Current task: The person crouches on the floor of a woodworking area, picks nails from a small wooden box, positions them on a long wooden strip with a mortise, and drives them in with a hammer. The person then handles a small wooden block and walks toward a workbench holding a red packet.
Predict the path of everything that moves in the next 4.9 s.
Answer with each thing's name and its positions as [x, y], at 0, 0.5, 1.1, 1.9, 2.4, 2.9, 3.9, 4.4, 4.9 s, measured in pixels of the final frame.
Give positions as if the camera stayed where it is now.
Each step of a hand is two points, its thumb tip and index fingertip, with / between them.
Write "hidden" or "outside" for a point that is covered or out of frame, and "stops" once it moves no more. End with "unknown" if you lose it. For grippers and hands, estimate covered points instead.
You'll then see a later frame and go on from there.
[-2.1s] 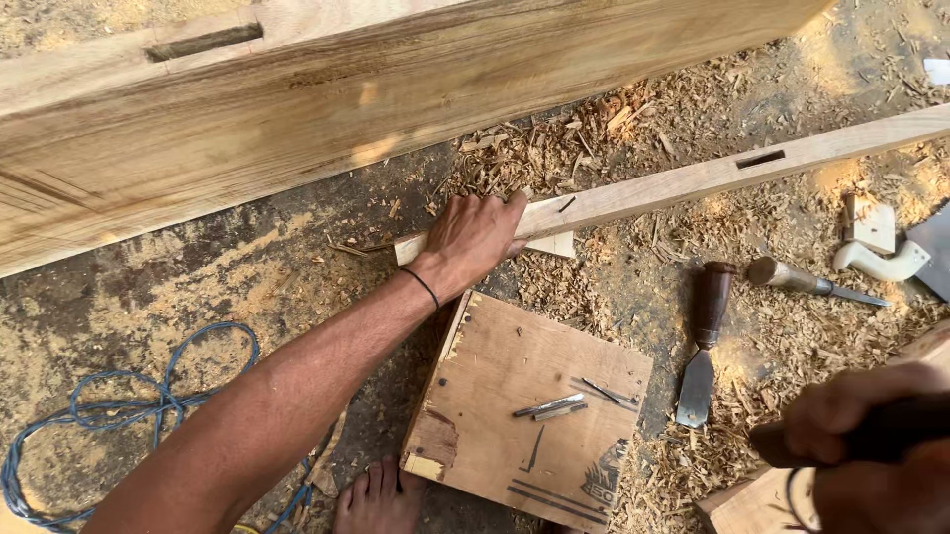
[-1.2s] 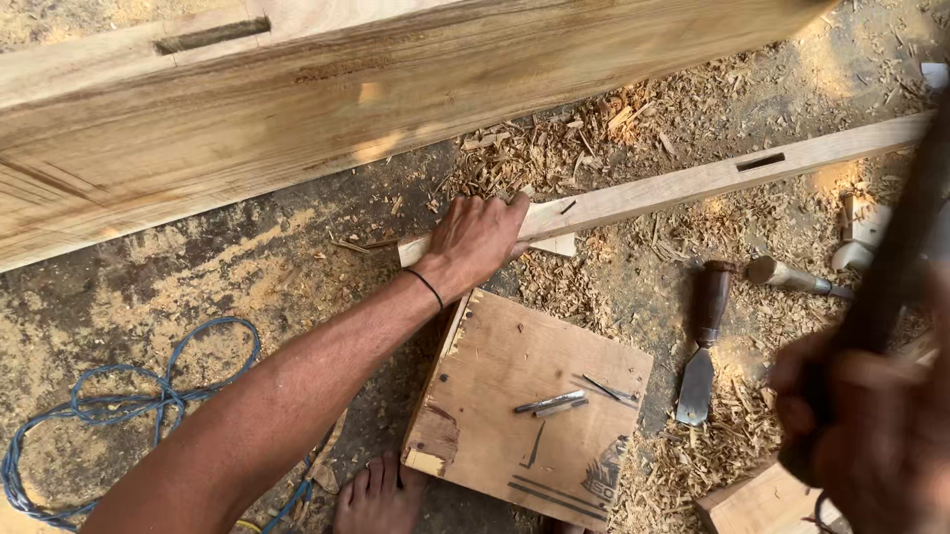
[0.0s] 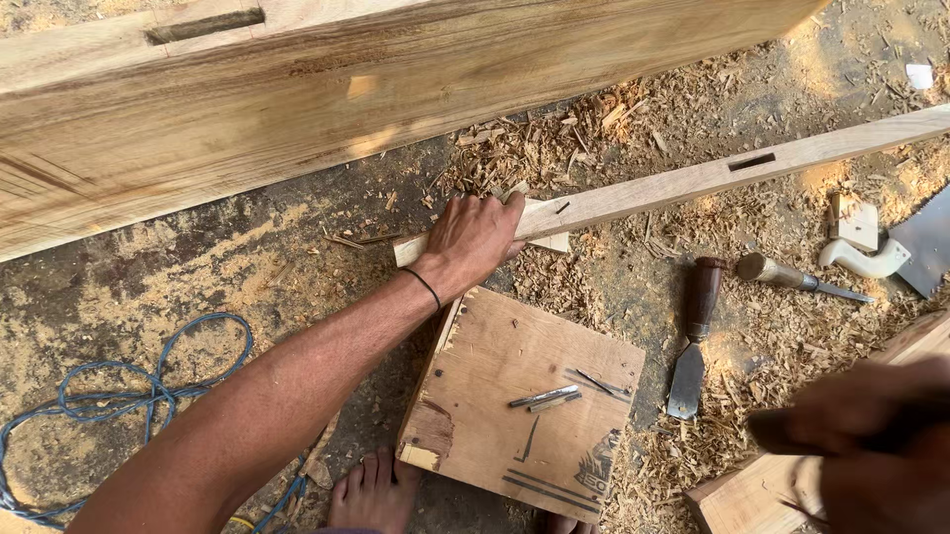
ball-peen hammer with dark wooden handle: [876, 430] [850, 432] [754, 250] [608, 309] [663, 291] [696, 283] [880, 431] [861, 358] [686, 309]
right hand: [728, 363]/[738, 321] [792, 364]/[806, 288] [715, 367]/[744, 309] [644, 385]/[637, 322] [685, 381]/[702, 314] [708, 377]/[727, 304] [834, 382]/[814, 366] [778, 358]/[728, 342] [692, 354]/[672, 371]

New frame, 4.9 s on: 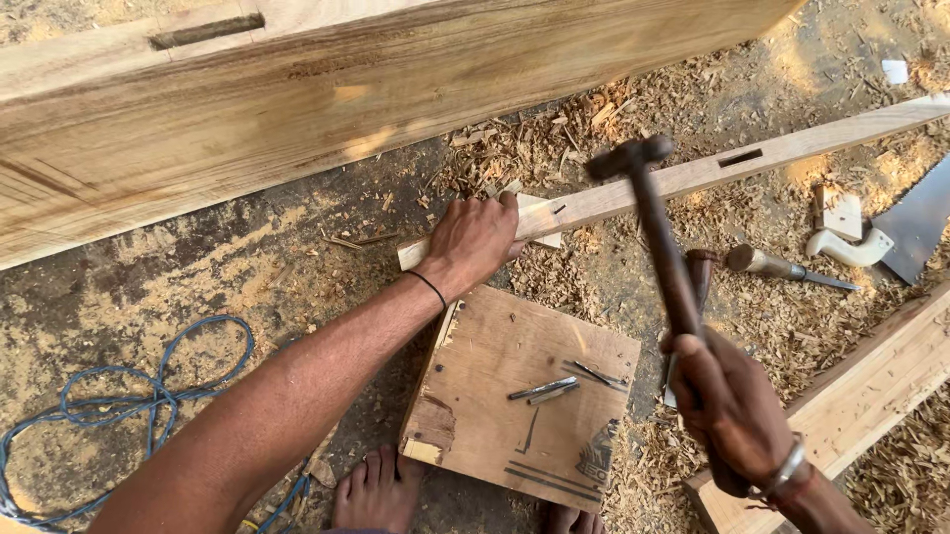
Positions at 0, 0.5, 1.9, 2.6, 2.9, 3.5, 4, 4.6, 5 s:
ball-peen hammer with dark wooden handle: [675, 289] [663, 305] [715, 336] [674, 366] [669, 367] [669, 367] [669, 367] [669, 367] [652, 369]
long narrow wooden strip with mortise: [732, 163] [730, 164] [708, 163] [339, 244] [329, 247] [252, 271] [268, 272] stops
thin steel nail: [591, 372] [591, 372] [591, 372] [591, 372] [591, 372] [608, 364] [602, 349] [574, 226] [555, 185]
left hand: [518, 246]/[495, 201] [512, 251]/[493, 201] [485, 252]/[465, 213] [275, 280]/[262, 203] [459, 241]/[443, 206] [383, 263]/[362, 232] [529, 306]/[539, 250] [567, 229]/[584, 223] [560, 182]/[559, 183]
right hand: [685, 343]/[667, 362] [661, 346]/[657, 382] [695, 366]/[662, 398] [656, 385]/[646, 427] [654, 372]/[657, 365] [613, 382]/[615, 375] [619, 355]/[605, 345] [654, 352]/[659, 334] [636, 401]/[663, 365]

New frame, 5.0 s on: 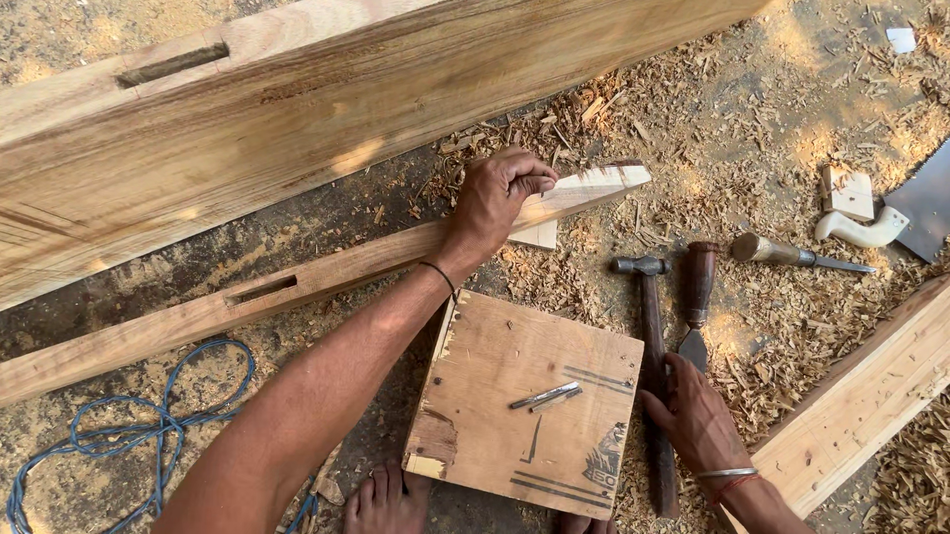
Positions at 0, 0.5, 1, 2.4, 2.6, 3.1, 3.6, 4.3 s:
ball-peen hammer with dark wooden handle: [655, 371] [673, 358] [666, 291] [631, 262] [633, 263] [631, 270] [637, 247] [639, 286]
right hand: [648, 399]/[673, 360] [685, 369]/[650, 378] [693, 342]/[678, 332] [689, 351]/[694, 283] [688, 351]/[694, 286] [685, 355]/[685, 288] [706, 363]/[717, 291] [678, 359]/[682, 295]

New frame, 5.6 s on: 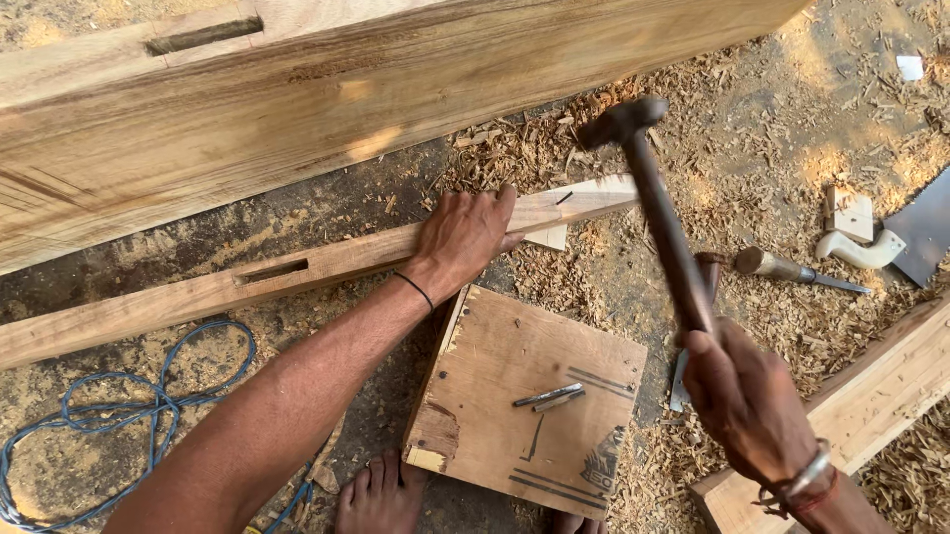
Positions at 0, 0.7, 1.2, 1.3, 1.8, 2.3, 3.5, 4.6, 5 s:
ball-peen hammer with dark wooden handle: [678, 267] [789, 280] [725, 282] [674, 283] [675, 292] [672, 286] [759, 245] [885, 382] [678, 302]
right hand: [694, 333]/[693, 359] [725, 339]/[709, 381] [704, 349]/[687, 380] [686, 336]/[692, 382] [680, 336]/[694, 386] [681, 340]/[699, 382] [764, 347]/[736, 382] [814, 383]/[752, 405] [683, 355]/[690, 388]

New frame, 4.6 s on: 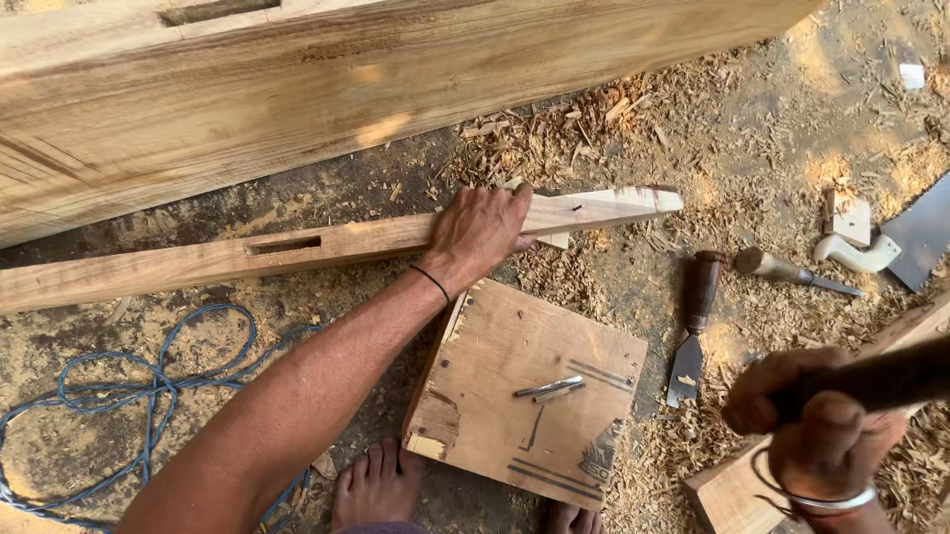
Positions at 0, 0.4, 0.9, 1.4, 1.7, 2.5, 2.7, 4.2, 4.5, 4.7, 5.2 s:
ball-peen hammer with dark wooden handle: [883, 381] [678, 299] [647, 297] [649, 304] [666, 293] [714, 284] [735, 270] [705, 266] [697, 354] [662, 396] [632, 371]
left hand: [529, 239]/[509, 205] [530, 239]/[510, 194] [527, 238]/[504, 207] [526, 230]/[499, 204] [529, 228]/[506, 197] [530, 233]/[509, 200] [528, 235]/[509, 193] [532, 245]/[514, 205] [537, 243]/[518, 210] [546, 240]/[531, 197] [564, 364]/[558, 356]
right hand: [814, 380]/[750, 401] [681, 352]/[686, 385] [680, 357]/[692, 358] [672, 329]/[682, 339] [683, 338]/[674, 375] [750, 300]/[747, 362] [768, 286]/[765, 350] [741, 293]/[770, 345] [716, 378]/[690, 429] [685, 413]/[657, 458] [634, 410]/[633, 411]

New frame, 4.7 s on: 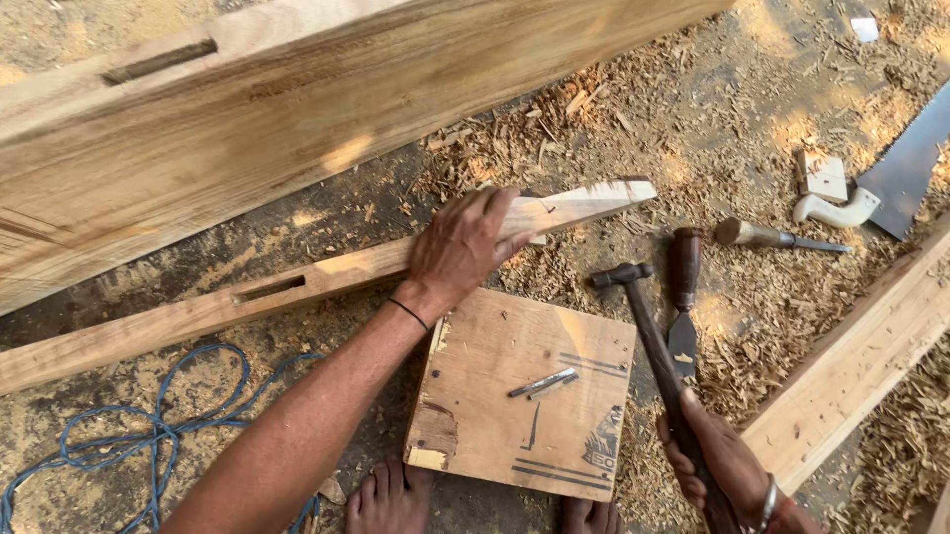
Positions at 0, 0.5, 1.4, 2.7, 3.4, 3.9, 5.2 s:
ball-peen hammer with dark wooden handle: [663, 378] [632, 357] [633, 343] stops
left hand: [526, 239]/[506, 199] [555, 359]/[549, 352] [494, 383]/[493, 367] [550, 407]/[538, 383] [550, 403]/[545, 379] [551, 396]/[538, 384] [540, 395]/[534, 367]
right hand: [689, 391]/[668, 441] [641, 396]/[641, 397] [576, 443]/[570, 419] [574, 400]/[572, 382] [571, 398]/[567, 373] [570, 394]/[563, 375] [563, 399]/[560, 375]

